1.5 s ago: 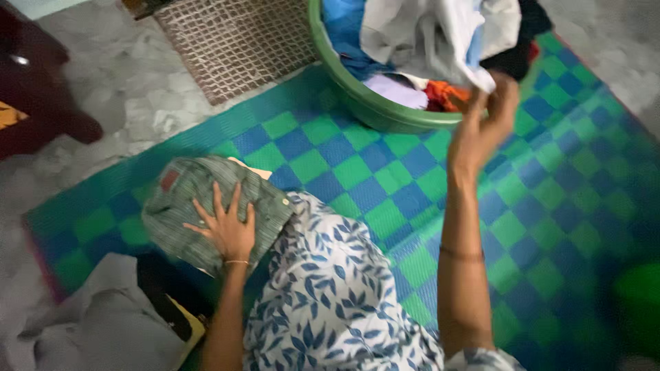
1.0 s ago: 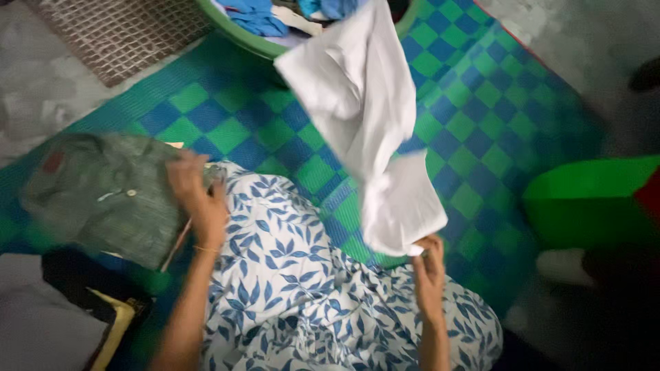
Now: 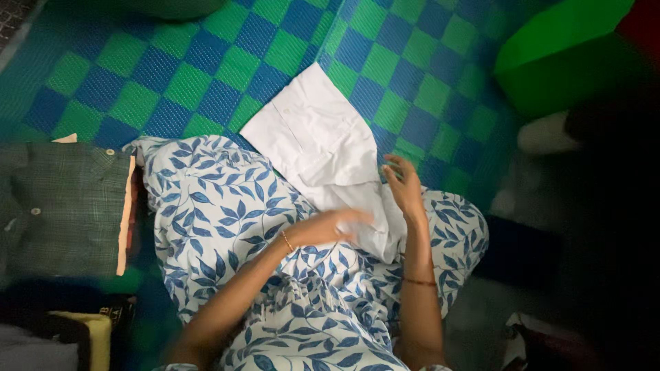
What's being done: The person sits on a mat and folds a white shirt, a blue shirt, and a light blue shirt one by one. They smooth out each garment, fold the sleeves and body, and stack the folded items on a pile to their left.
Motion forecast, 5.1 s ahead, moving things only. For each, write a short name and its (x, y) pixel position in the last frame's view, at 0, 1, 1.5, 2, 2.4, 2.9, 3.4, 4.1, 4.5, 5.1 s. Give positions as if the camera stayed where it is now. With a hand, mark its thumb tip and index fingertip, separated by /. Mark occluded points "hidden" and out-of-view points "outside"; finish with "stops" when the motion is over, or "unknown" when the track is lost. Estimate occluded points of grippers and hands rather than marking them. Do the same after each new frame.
white collared shirt: (328, 160) (361, 69) (348, 85) (347, 125) (339, 136) (357, 96) (354, 106) (383, 103) (383, 99) (388, 104)
left hand: (351, 231)/(367, 206) outside (326, 146)/(319, 144) (308, 177)/(295, 150) (322, 160)/(315, 146) (331, 147)/(318, 121) (325, 153)/(316, 141) (344, 149)/(337, 133) (347, 165)/(350, 160) (316, 172)/(332, 162)
right hand: (385, 166)/(386, 156) (419, 127)/(415, 119) (377, 147)/(387, 146) (361, 200)/(383, 179) (367, 94)/(358, 106) (370, 76)/(370, 66) (382, 128)/(386, 120) (431, 162)/(449, 156) (339, 124)/(369, 104) (466, 139)/(465, 140)

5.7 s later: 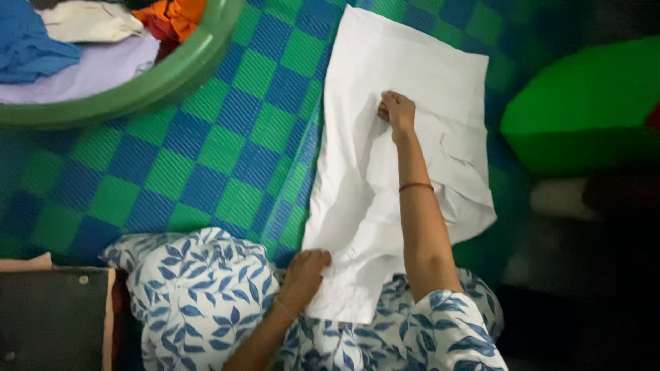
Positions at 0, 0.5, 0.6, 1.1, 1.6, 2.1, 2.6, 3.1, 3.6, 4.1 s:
white collared shirt: (387, 165) (392, 162) (391, 158) (396, 151) (398, 140) (389, 155) (387, 168) (395, 159) (400, 147) (391, 153)
left hand: (320, 274)/(327, 264) (328, 272)/(335, 263) (327, 274)/(336, 263) (329, 289)/(335, 273) (346, 268)/(357, 241) (338, 258)/(349, 250) (344, 268)/(341, 260) (351, 257)/(340, 256) (344, 259)/(331, 233) (319, 270)/(316, 249)
right hand: (385, 93)/(380, 97) (411, 72)/(411, 67) (411, 68)/(412, 61) (341, 85)/(346, 62) (434, 64)/(442, 44) (538, 148)/(543, 147) (579, 162)/(606, 159) (440, 5)/outside (432, 123)/(438, 116) (429, 207)/(442, 204)

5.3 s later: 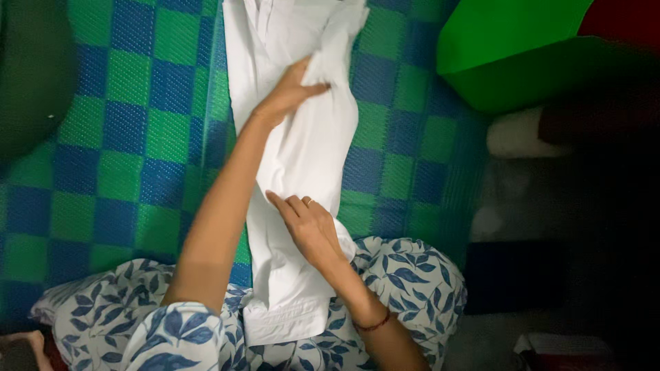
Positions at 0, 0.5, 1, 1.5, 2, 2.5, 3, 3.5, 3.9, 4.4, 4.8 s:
white collared shirt: (304, 155) (267, 145) (266, 141) (276, 143) (278, 155) (294, 173) (295, 163) (289, 160) (298, 170) (302, 153) (303, 148)
left hand: (329, 86)/(316, 54) (249, 60)/(230, 42) (228, 8)/outside (243, 115)/(229, 114) (307, 260)/(299, 239) (319, 304)/(324, 288) (282, 239)/(277, 219) (302, 214)/(303, 191) (270, 180)/(260, 173) (276, 194)/(262, 191) (273, 187)/(267, 182)
right hand: (291, 218)/(271, 190) (257, 233)/(248, 213) (276, 204)/(281, 180) (300, 225)/(307, 221) (301, 103)/(300, 112) (312, 12)/(310, 9) (324, 31)/(325, 28) (485, 82)/(465, 61) (413, 6)/outside (309, 15)/(314, 18) (334, 162)/(340, 157)

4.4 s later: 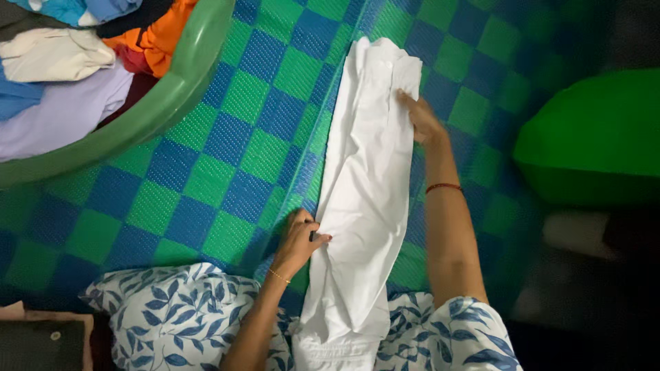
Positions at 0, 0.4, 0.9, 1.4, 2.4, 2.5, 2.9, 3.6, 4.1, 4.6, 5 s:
white collared shirt: (363, 206) (362, 200) (349, 198) (350, 198) (351, 229) (347, 240) (342, 269) (336, 282) (335, 274) (338, 281) (346, 289)
left hand: (330, 239)/(316, 234) (328, 232)/(321, 226) (316, 218)/(300, 201) (322, 163)/(311, 158) (317, 339)/(307, 308) (314, 364)/(295, 326) (353, 287)/(370, 260) (297, 202)/(331, 201) (330, 212)/(333, 203) (286, 255)/(294, 232) (298, 285)/(296, 267)
right hand: (398, 90)/(395, 89) (389, 219)/(391, 213) (361, 262)/(362, 250) (369, 279)/(376, 258) (370, 345)/(378, 309) (364, 356)/(376, 321) (404, 213)/(402, 205) (390, 220)/(369, 209) (379, 222)/(379, 225) (388, 285)/(382, 267) (382, 360)/(358, 339)

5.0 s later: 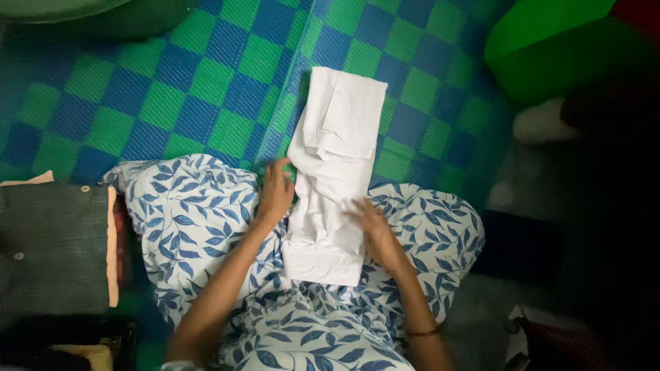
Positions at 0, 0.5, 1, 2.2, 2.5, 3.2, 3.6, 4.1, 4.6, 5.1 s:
white collared shirt: (333, 177) (330, 185) (329, 185) (333, 121) (337, 119) (338, 110) (331, 135) (322, 175) stops
left hand: (291, 180)/(289, 161) (313, 167)/(305, 161) (294, 183)/(291, 171) (306, 111)/(305, 102) (311, 103)/(298, 86) (329, 133)/(301, 105) (314, 140)/(306, 131) (304, 165)/(283, 137) (309, 136)/(299, 134) (289, 137)/(279, 131)
right hand: (364, 236)/(343, 215) (352, 194)/(358, 200) (364, 206)/(367, 187) (364, 107)/(361, 101) (368, 109)/(380, 94) (367, 125)/(372, 109) (352, 149)/(356, 142) (351, 152)/(356, 132) (340, 129)/(348, 126) (354, 135)/(353, 128)

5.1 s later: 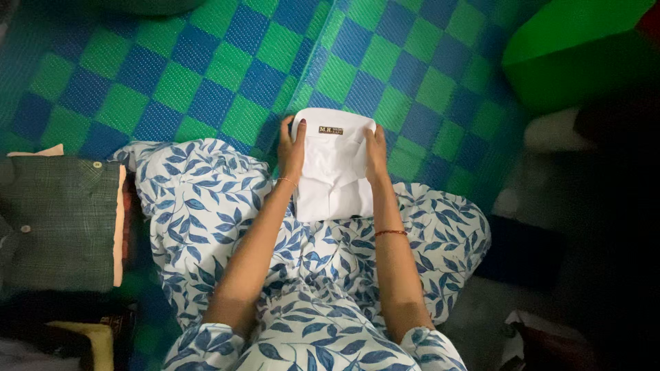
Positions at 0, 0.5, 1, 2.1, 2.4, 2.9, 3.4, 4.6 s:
left hand: (303, 126)/(293, 120) (297, 133)/(299, 139) (295, 138)/(295, 145) (308, 135)/(301, 126) (319, 139)/(313, 122) (345, 125)/(342, 127) (310, 135)/(297, 124) (331, 174)/(334, 162)
right hand: (367, 131)/(367, 124) (375, 129)/(367, 131) (374, 131)/(373, 134) (384, 138)/(386, 137) (373, 141)/(380, 129) (377, 149)/(375, 139) (378, 146)/(386, 134) (357, 133)/(383, 119)

